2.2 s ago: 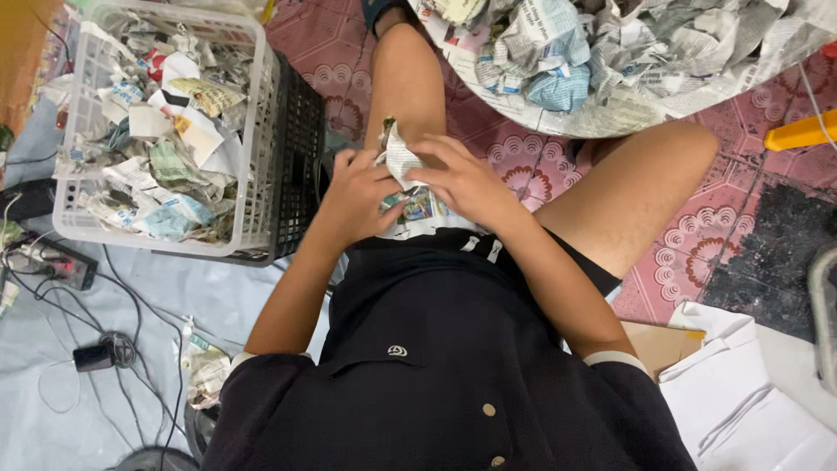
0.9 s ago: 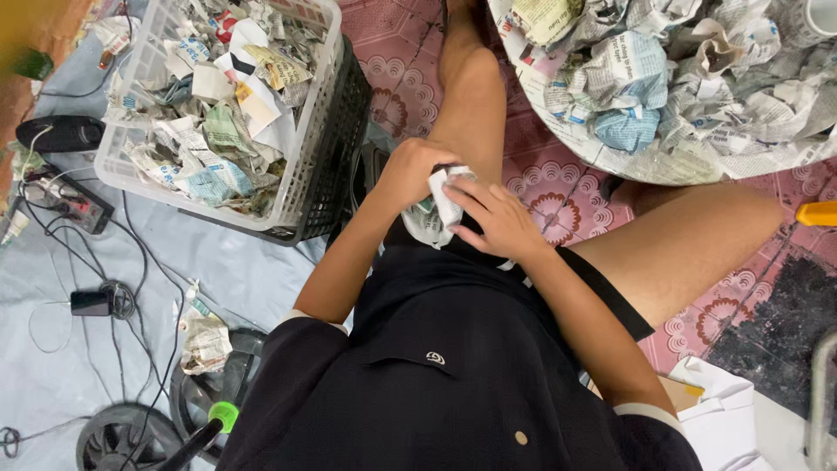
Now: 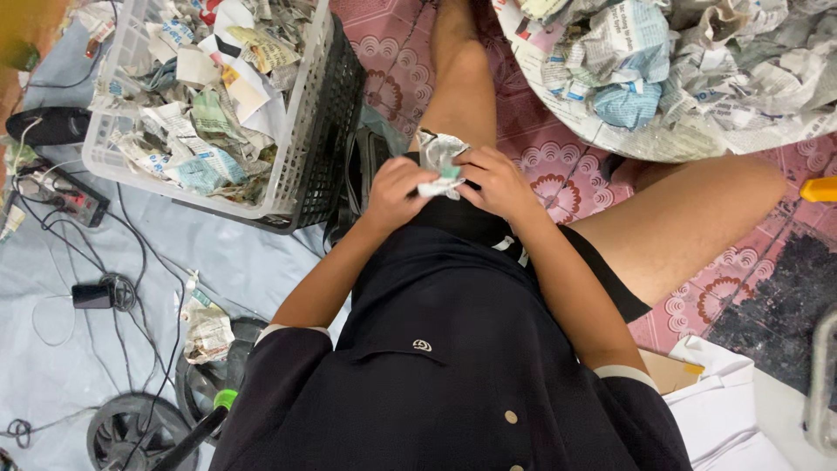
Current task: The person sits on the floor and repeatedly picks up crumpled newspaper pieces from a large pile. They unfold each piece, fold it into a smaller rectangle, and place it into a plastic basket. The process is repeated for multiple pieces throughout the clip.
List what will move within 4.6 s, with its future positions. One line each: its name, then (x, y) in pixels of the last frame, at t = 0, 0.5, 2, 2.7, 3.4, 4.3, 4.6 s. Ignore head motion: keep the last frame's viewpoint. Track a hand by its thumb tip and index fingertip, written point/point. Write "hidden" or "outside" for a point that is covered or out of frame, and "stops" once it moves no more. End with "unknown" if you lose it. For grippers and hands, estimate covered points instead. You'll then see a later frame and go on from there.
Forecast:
small newspaper-wrapped bundle: (441, 165) (460, 150) outside outside hidden hidden hidden
left hand: (438, 187)/(437, 174) (459, 158)/(454, 137) (768, 161)/outside (747, 119)/(831, 98) (386, 143)/(386, 125) (281, 146)/(278, 132) (254, 110)/(251, 97)
right hand: (457, 187)/(456, 173) (453, 187)/(456, 171) outside outside (446, 140)/(426, 96) (342, 210)/(331, 202) (341, 209)/(332, 202)

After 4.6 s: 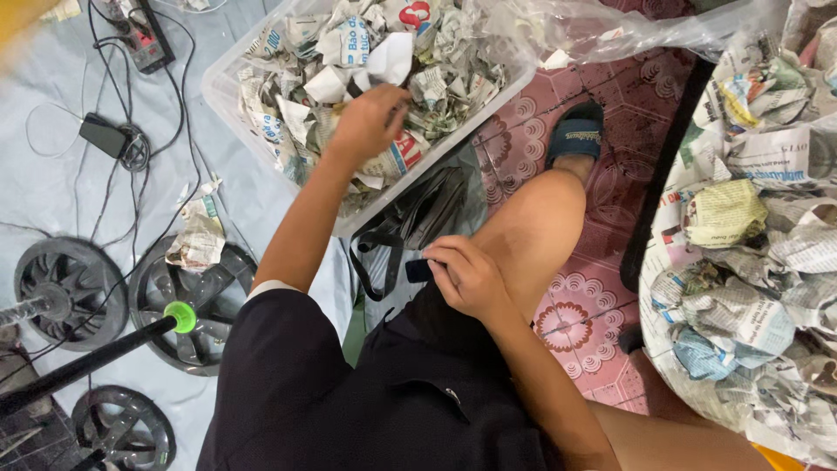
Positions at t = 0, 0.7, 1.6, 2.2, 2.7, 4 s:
torn newspaper sheet with red logo: hidden hidden (687, 325) (819, 428) (822, 397) (807, 414)
left hand: (407, 110)/(412, 96) (432, 90)/(429, 81) (742, 332)/(739, 323) (811, 428)/(833, 414) (812, 413)/(835, 396) (810, 364)/(811, 340)
right hand: (431, 262)/(430, 254) (436, 264)/(434, 256) (676, 333)/(678, 301) outside/(833, 459) (785, 417)/(794, 420) outside

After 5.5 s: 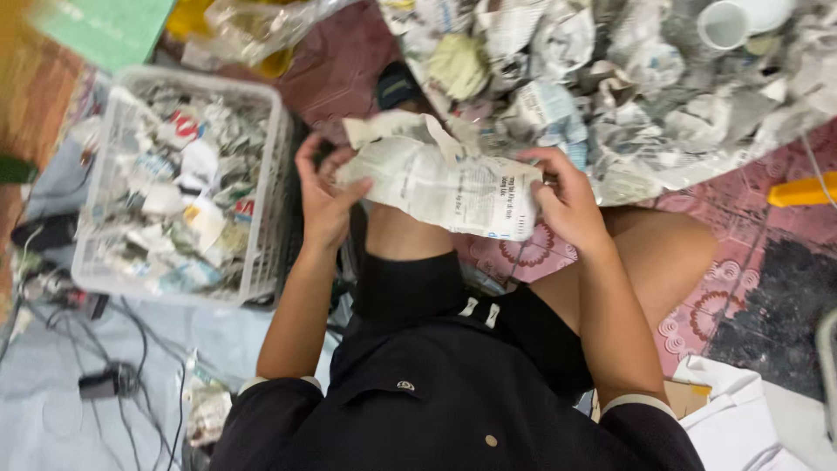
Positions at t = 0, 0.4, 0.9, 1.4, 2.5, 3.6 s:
torn newspaper sheet with red logo: (442, 179) (392, 232) (408, 248) (424, 224) (457, 213) (469, 184)
small white saucer: (766, 10) (766, 10) (766, 10) (766, 10) (766, 10) (765, 48)
small dark teal object: hidden hidden (394, 222) (402, 193) hidden hidden
left hand: (372, 184)/(330, 137) (372, 248)/(373, 229) (404, 226)/(395, 210) (400, 196)/(401, 185) (515, 221)/(535, 162) (526, 201)/(536, 158)
right hand: (535, 187)/(533, 154) (477, 237)/(473, 158) (434, 255)/(444, 192) (447, 254)/(454, 230) (721, 77)/(726, 54) (773, 33)/(810, 17)

